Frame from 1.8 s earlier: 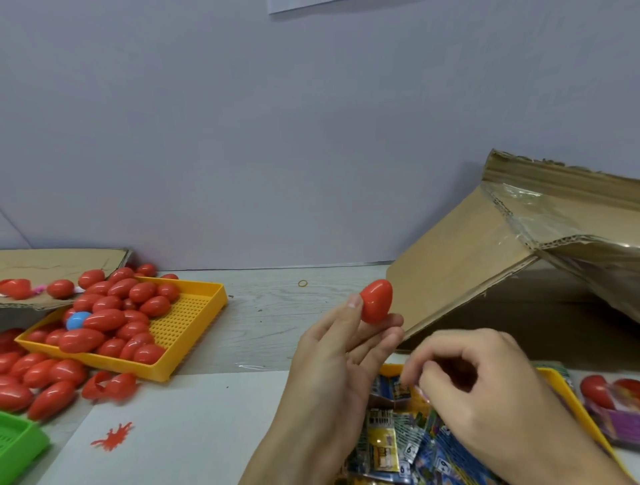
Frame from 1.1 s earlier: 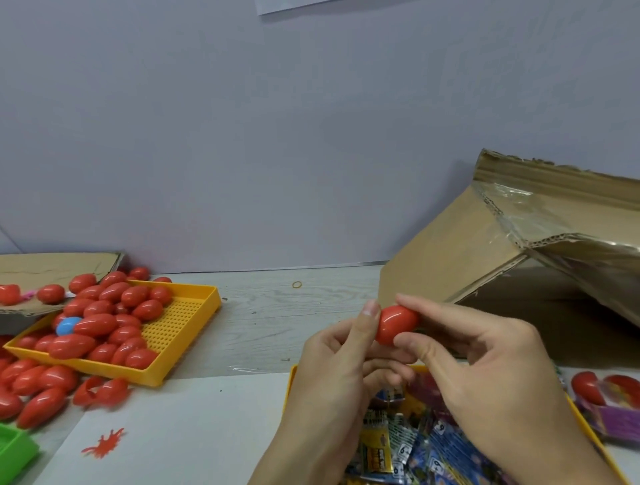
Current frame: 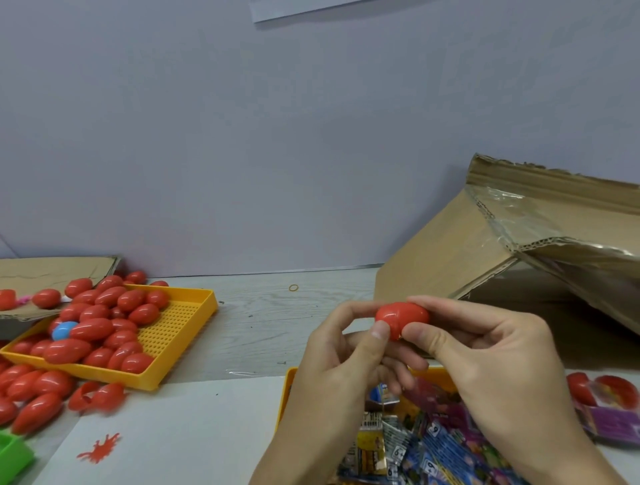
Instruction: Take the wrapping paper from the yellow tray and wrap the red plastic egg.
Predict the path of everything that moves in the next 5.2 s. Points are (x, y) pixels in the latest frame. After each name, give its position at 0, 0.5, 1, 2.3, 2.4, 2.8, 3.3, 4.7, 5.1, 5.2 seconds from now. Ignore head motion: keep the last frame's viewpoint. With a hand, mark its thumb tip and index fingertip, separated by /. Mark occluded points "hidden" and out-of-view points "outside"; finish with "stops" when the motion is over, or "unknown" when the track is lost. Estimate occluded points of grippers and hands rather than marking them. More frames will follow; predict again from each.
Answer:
red plastic egg: (401, 318) (402, 313) (400, 322) (393, 326) (397, 327) (357, 312) (345, 311) (385, 319) (368, 317) (368, 319)
pink printed wrapper sleeve: (428, 396) (428, 396) (428, 396) (428, 396) (428, 396) (428, 396) (420, 393) (423, 329) (401, 336) (401, 339)
left hand: (388, 321)/(402, 316) (391, 318)/(402, 312) (401, 327)/(395, 329) (394, 311)/(390, 310) (400, 318)/(414, 326) (357, 308)/(375, 313) (341, 310)/(359, 313) (403, 323)/(412, 314) (378, 318)/(400, 318) (372, 319)/(398, 319)
right hand: (409, 336)/(405, 301) (408, 331)/(410, 287) (413, 340)/(403, 302) (375, 349)/(374, 298) (381, 347)/(372, 288) (452, 306)/(426, 308) (403, 373)/(430, 377) (404, 328)/(423, 329) (399, 361)/(406, 280) (418, 358)/(412, 270)

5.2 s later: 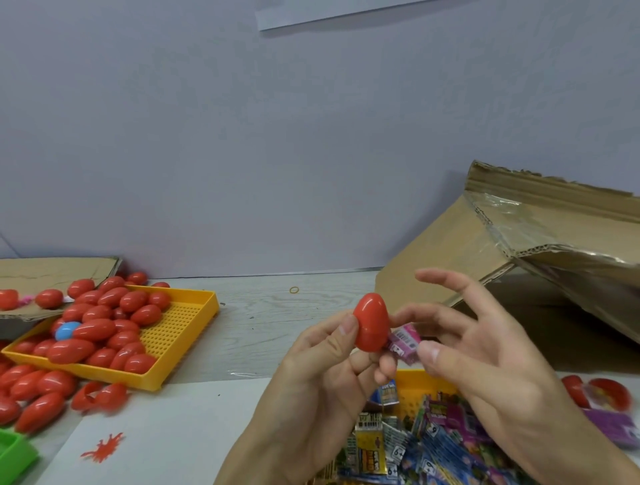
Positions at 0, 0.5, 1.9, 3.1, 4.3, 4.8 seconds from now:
red plastic egg: (371, 322) (365, 322) (395, 345) (395, 355) (382, 330) (384, 323)
pink printed wrapper sleeve: (404, 342) (407, 355) (408, 318) (405, 337) (395, 314) (393, 308)
left hand: (375, 322)/(400, 322) (366, 321)/(397, 321) (421, 353)/(405, 345) (423, 376)/(405, 340) (409, 341)/(400, 318) (419, 332)/(394, 309)
right hand: (419, 360)/(413, 275) (433, 370)/(400, 293) (414, 333)/(423, 293) (399, 348)/(405, 306) (395, 359)/(394, 297) (377, 361)/(387, 288)

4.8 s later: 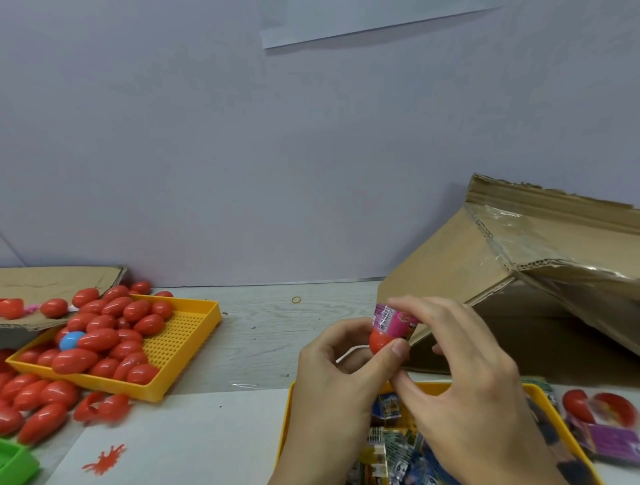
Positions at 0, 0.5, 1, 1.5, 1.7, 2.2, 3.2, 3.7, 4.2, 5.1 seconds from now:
red plastic egg: (386, 336) (389, 340) (387, 340) (397, 345) (399, 340) (393, 341) stops
pink printed wrapper sleeve: (394, 322) (395, 327) (391, 332) (400, 338) (401, 336) (395, 337) (398, 335) (395, 335) (398, 334) (392, 335)
left hand: (420, 345)/(395, 322) (414, 353)/(403, 336) (409, 324)/(421, 338) (388, 314)/(412, 324) (385, 325)/(414, 324) (376, 323)/(404, 315) (411, 339)/(407, 324) (404, 333)/(398, 332) (412, 340)/(402, 327) (407, 341)/(400, 328)
right hand: (379, 373)/(388, 301) (376, 387)/(383, 315) (381, 388)/(381, 316) (378, 385)/(387, 312) (382, 384)/(387, 317) (373, 382)/(389, 317) (378, 380)/(391, 310) (373, 371)/(393, 315) (381, 368)/(394, 317) (372, 375)/(391, 321)

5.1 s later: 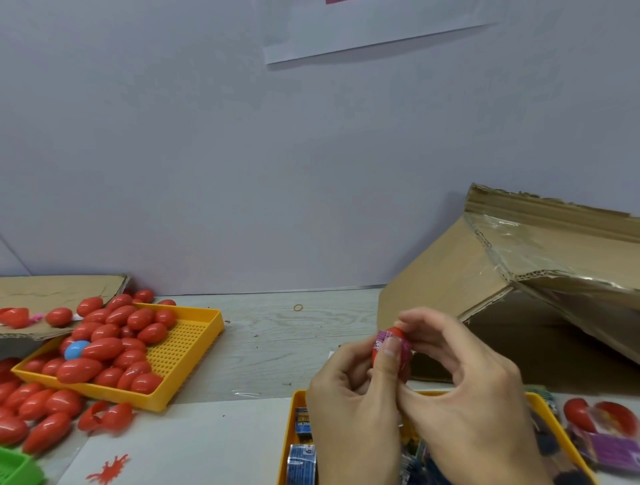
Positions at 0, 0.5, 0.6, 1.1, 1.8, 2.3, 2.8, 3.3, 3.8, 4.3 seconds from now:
red plastic egg: (391, 349) (384, 354) (383, 355) (391, 347) (384, 348) (388, 350) (395, 356) (408, 356) (395, 357) (370, 348)
pink printed wrapper sleeve: (393, 345) (383, 349) (383, 349) (393, 342) (387, 340) (386, 346) (394, 357) (412, 350) (397, 363) (369, 345)
left hand: (407, 351)/(401, 338) (414, 354)/(414, 344) (412, 356)/(410, 340) (406, 351)/(404, 332) (412, 352)/(394, 331) (406, 351)/(414, 350) (404, 339)/(402, 348) (423, 394)/(418, 338) (411, 348)/(389, 339) (366, 349)/(396, 344)
right hand: (374, 384)/(392, 332) (362, 397)/(385, 336) (360, 398)/(384, 337) (375, 385)/(391, 336) (360, 385)/(389, 331) (376, 378)/(383, 323) (362, 385)/(368, 330) (390, 373)/(388, 326) (364, 384)/(369, 328) (406, 362)/(392, 310)

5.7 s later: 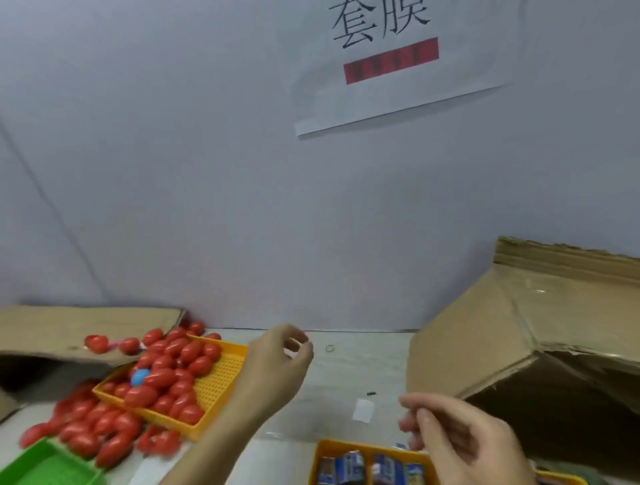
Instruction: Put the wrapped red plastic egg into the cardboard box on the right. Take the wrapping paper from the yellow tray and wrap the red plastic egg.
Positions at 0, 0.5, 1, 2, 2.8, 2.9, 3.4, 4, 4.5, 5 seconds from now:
red plastic egg: (214, 337) hidden hidden (327, 419) (326, 426) (331, 418) (347, 440) (337, 438) (350, 448) (354, 449)
yellow printed wrapper sleeve: hidden hidden hidden outside outside outside (408, 434) (391, 421) (404, 445) (409, 446)

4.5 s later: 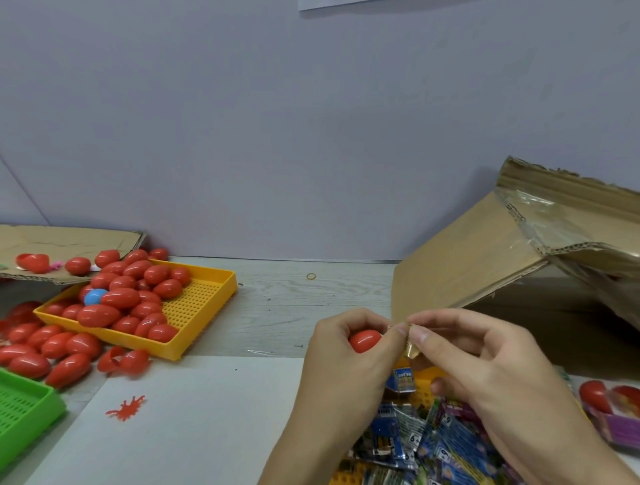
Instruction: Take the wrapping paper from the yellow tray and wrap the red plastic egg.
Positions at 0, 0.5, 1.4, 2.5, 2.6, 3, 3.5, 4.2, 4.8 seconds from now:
red plastic egg: (365, 341) (368, 342) (370, 303) (331, 308) (327, 308) (323, 306) (321, 303) (340, 304) (374, 341)
yellow printed wrapper sleeve: (411, 343) (418, 342) (434, 328) (436, 325) (435, 326) (433, 325) (432, 326) (434, 323) (425, 309)
left hand: (413, 319)/(415, 332) (421, 328)/(412, 360) (400, 302)/(379, 277) (331, 305)/(345, 278) (327, 305)/(341, 278) (328, 303)/(351, 277) (317, 297)/(370, 273) (343, 292)/(350, 297) (418, 302)/(426, 328)
right hand: (423, 340)/(404, 314) (426, 326)/(396, 355) (439, 322)/(435, 346) (440, 320)/(433, 342) (439, 320)/(432, 341) (438, 320)/(431, 338) (436, 321)/(429, 338) (438, 319)/(424, 335) (438, 311)/(417, 303)

